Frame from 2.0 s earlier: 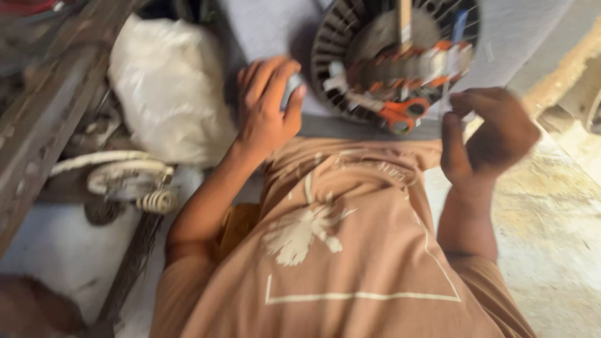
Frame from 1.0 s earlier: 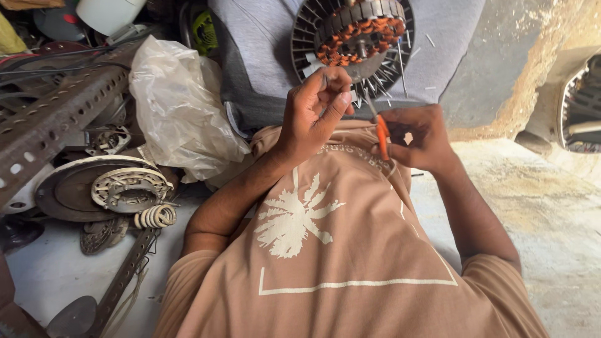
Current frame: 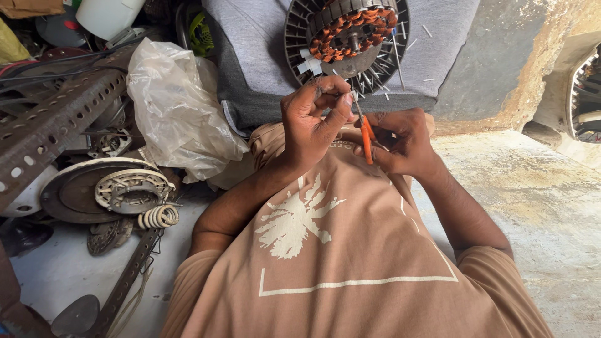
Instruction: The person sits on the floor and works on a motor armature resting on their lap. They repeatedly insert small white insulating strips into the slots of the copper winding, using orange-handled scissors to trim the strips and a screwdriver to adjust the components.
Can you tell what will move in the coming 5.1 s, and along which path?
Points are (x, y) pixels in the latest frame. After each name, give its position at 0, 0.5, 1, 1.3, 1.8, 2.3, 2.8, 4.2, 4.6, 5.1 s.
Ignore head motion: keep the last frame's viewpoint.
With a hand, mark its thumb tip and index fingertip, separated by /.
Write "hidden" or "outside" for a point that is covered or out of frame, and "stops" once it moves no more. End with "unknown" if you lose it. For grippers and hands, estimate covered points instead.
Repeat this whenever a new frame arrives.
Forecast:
orange-handled scissors: (362, 122) (366, 83) (356, 82) stops
copper-wound motor armature: (352, 30) (352, 30) (352, 30) (352, 30) (352, 30) (352, 30) (352, 30) (352, 30) (352, 30) (340, 44)
small white insulating strip: (352, 93) (335, 92) (346, 97) (362, 105) (363, 111) (355, 109) (362, 110) (372, 117) (358, 103) (368, 74)
left hand: (348, 100)/(348, 87) (332, 94)/(334, 87) (340, 100)/(341, 97) (355, 105)/(347, 95) (359, 114)/(351, 114) (352, 115)/(346, 105) (359, 111)/(353, 105) (369, 115)/(365, 115) (357, 99)/(352, 100) (335, 65)/(316, 37)
right hand: (361, 148)/(358, 121) (368, 96)/(374, 83) (364, 97)/(364, 92) (372, 104)/(370, 98) (369, 112)/(367, 110) (359, 116)/(362, 111) (369, 110)/(368, 102) (374, 117)/(375, 111) (362, 110)/(363, 103) (371, 71)/(379, 72)

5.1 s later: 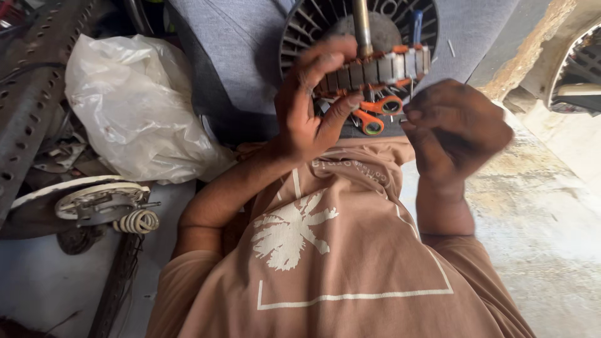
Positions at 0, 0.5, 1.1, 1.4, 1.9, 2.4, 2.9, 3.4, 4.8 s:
copper-wound motor armature: (371, 71) (362, 73) (361, 74) (360, 74) (358, 75) (338, 71) (338, 83) (337, 85) (337, 80)
small white insulating strip: (404, 119) (376, 85) (368, 90) (362, 88) (357, 87) (355, 103) (354, 117) (339, 101) (343, 94)
left hand: (361, 96)/(342, 63) (354, 109)/(355, 98) (355, 116)/(364, 98) (355, 117)/(365, 99) (353, 118)/(361, 100) (339, 101)/(302, 24) (332, 118)/(292, 64) (332, 109)/(287, 66) (344, 112)/(308, 46)
right hand: (409, 118)/(418, 118) (387, 80)/(384, 85) (381, 78)/(381, 86) (372, 80)/(370, 81) (369, 85)/(357, 83) (367, 98)/(365, 101) (362, 124)/(374, 102) (358, 121)/(376, 106) (360, 102)/(376, 87)

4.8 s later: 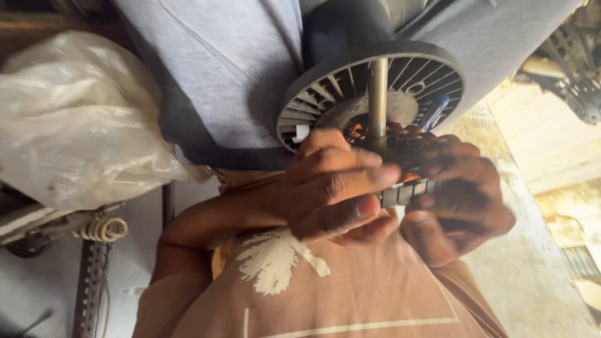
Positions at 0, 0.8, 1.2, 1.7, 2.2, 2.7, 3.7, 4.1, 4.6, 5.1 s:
orange-handled scissors: hidden (403, 180) (398, 189) (404, 191) (380, 211) (384, 216) (406, 197) stops
copper-wound motor armature: (380, 164) (449, 179) stops
small white insulating strip: hidden (369, 208) (364, 179) (359, 201) (400, 231) (401, 238) (385, 221) (403, 252) (411, 269) (421, 296)
left hand: (392, 222)/(386, 190) (338, 203)/(333, 199) (350, 170)/(356, 164) (352, 187)/(353, 188) (390, 219)/(392, 214) (391, 225)/(394, 220) (376, 211)/(378, 209) (397, 254)/(403, 243) (407, 273)/(402, 283) (411, 294)/(404, 309)
right hand: (411, 214)/(432, 199) (428, 186)/(445, 185) (404, 199)/(419, 189) (396, 205)/(414, 195) (359, 231)/(379, 206) (364, 233)/(382, 209) (397, 211)/(405, 204) (402, 235)/(404, 225) (416, 241)/(413, 232) (419, 276)/(411, 260)

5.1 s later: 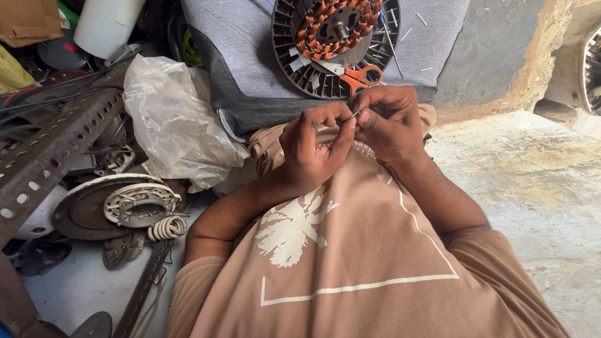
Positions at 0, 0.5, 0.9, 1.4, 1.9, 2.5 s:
left hand: (350, 119)/(334, 117) (334, 113)/(329, 104) (354, 116)/(349, 110) (347, 109)/(346, 111) (349, 108)/(346, 109) (327, 89)/(321, 76)
right hand: (363, 115)/(360, 114) (347, 122)/(352, 114) (363, 114)/(364, 111) (364, 114)/(363, 106) (361, 112)/(360, 107) (351, 102)/(359, 92)

